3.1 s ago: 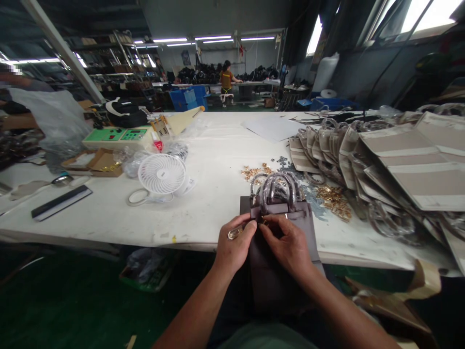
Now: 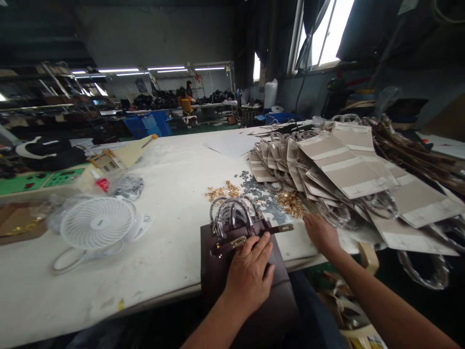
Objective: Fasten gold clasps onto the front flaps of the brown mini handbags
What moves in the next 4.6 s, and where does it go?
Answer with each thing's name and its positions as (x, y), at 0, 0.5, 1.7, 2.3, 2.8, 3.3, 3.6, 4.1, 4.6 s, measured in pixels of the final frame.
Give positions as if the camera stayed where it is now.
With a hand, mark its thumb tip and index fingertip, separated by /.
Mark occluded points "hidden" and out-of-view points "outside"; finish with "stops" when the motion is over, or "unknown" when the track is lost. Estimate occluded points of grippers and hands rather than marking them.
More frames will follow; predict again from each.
brown mini handbag: (246, 276) (250, 280) (248, 284) (248, 286) (247, 285) (249, 292) (247, 281) (248, 271) (248, 271)
left hand: (271, 265)/(274, 244) (272, 268)/(276, 247) (253, 240)/(251, 220) (253, 245)/(256, 241) (254, 246)/(259, 249) (212, 307)/(198, 277) (222, 271)/(216, 256) unknown
right hand: (305, 219)/(303, 222) (277, 241)/(276, 240) (264, 238)/(258, 232) (266, 244)/(259, 240) (263, 251)/(264, 240) (266, 274)/(268, 259) (295, 218)/(291, 211) (258, 203)/(255, 199) (282, 231)/(281, 223)

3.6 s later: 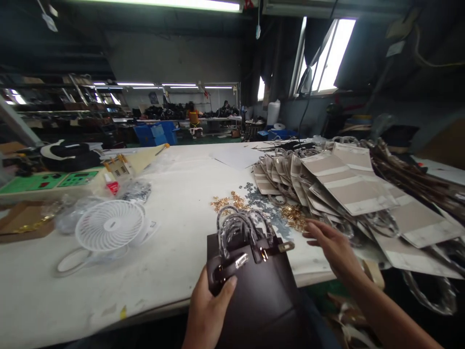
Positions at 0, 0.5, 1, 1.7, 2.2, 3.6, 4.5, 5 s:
brown mini handbag: (256, 291) (256, 280) (256, 280) (256, 280) (256, 280) (254, 301) (264, 300) (268, 299)
gold turn-lock clasp: hidden hidden (293, 237) (283, 299) (283, 306) (263, 285) (267, 256) (266, 258)
right hand: (304, 229)/(299, 222) (265, 213)/(261, 209) (293, 240)/(291, 233) (291, 307)/(293, 312) (293, 316)/(294, 320) (266, 287)/(264, 283) (272, 261)/(263, 254) (271, 260)/(264, 255)

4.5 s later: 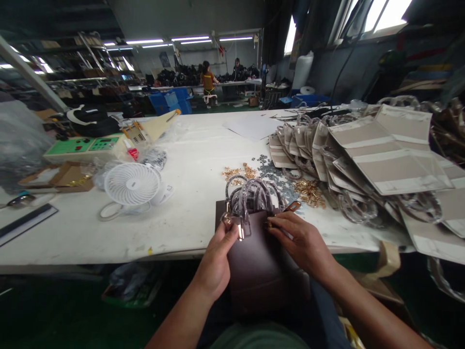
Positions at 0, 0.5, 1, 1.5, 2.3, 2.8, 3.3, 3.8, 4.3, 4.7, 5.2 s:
left hand: (234, 225)/(240, 216) (234, 223)/(252, 219) (227, 214)/(248, 215) (227, 215)/(245, 214) (228, 216)/(248, 214) (230, 215)/(249, 211) (230, 216)/(247, 212) (230, 215)/(245, 210) (231, 215)/(249, 210) stops
right hand: (274, 229)/(266, 222) (273, 228)/(266, 223) (275, 219)/(269, 217) (268, 223)/(261, 219) (268, 223)/(263, 222) (271, 221)/(265, 219) (269, 224)/(263, 221) (268, 224)/(261, 221) (268, 226)/(261, 223) (266, 227)/(261, 223) (262, 228)/(259, 221)

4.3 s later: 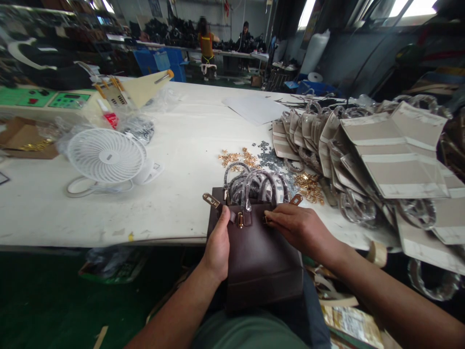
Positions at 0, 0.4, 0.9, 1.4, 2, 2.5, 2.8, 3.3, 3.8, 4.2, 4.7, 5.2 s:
brown mini handbag: (263, 255) (263, 257) (264, 257) (261, 256) (258, 256) (260, 258) (266, 264) (259, 314) (278, 330) (275, 314) (266, 298) (261, 290)
gold turn-lock clasp: (267, 219) (267, 220) hidden hidden (261, 220) (265, 226) (267, 229) (264, 290) (264, 293) (264, 296) (265, 299) hidden
left hand: (232, 208)/(251, 203) (233, 208)/(251, 202) (233, 210)/(252, 205) (232, 212)/(250, 207) (230, 212)/(251, 210) (234, 214)/(253, 212) (246, 244)/(254, 226) (253, 266)/(261, 261) (275, 318)/(286, 302) (280, 299)/(270, 279) (268, 289)/(261, 266) (260, 287)/(259, 271)
right hand: (272, 223)/(264, 218) (270, 224)/(263, 218) (266, 225)/(261, 216) (265, 225)/(264, 222) (263, 225)/(260, 221) (262, 222)/(258, 219) (273, 231)/(274, 228) (272, 289)/(271, 289) (280, 328)/(269, 343) (276, 319)/(260, 318) (276, 297)/(262, 295) (262, 282)/(272, 283)

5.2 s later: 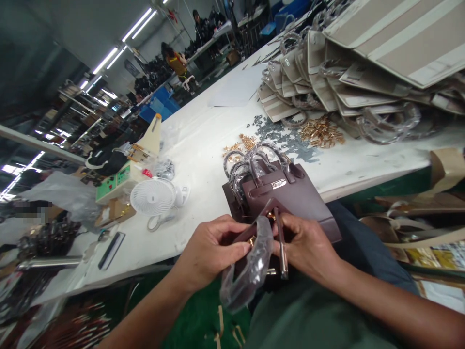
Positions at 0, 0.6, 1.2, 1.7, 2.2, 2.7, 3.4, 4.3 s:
brown mini handbag: (260, 247) (264, 233) (268, 229) (267, 224) (269, 221) (269, 219) (269, 219) (271, 238)
gold turn-lock clasp: hidden hidden (252, 204) (250, 198) (254, 193) (254, 192) (252, 192) (260, 202)
left hand: (251, 245)/(253, 234) (203, 209)/(228, 206) (236, 215)/(247, 208) (235, 202)/(252, 200) (237, 199)/(252, 196) (237, 198)/(251, 196) (236, 197)/(253, 195) (237, 212)/(250, 207)
right hand: (261, 241)/(276, 240) (258, 206)/(251, 192) (255, 187)/(235, 184) (258, 195)/(258, 193) (262, 195)/(255, 196) (262, 194)/(257, 196) (260, 193)/(254, 196) (264, 204)/(260, 203)

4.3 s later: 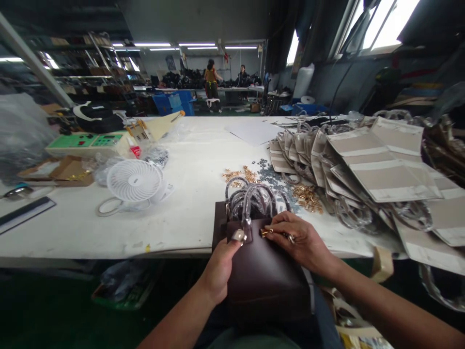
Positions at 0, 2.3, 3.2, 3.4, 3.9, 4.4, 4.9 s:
brown mini handbag: (267, 269) hidden (282, 269) (283, 270) (281, 276) (266, 267) (264, 271)
small gold clasp: hidden hidden hidden hidden (283, 237) (272, 240) (268, 247)
right hand: (270, 234)/(264, 233) (214, 146)/(219, 145) (310, 207)/(308, 206) (316, 208)/(313, 210) (290, 247)/(285, 246) (274, 245)/(272, 233) (272, 248)/(269, 239)

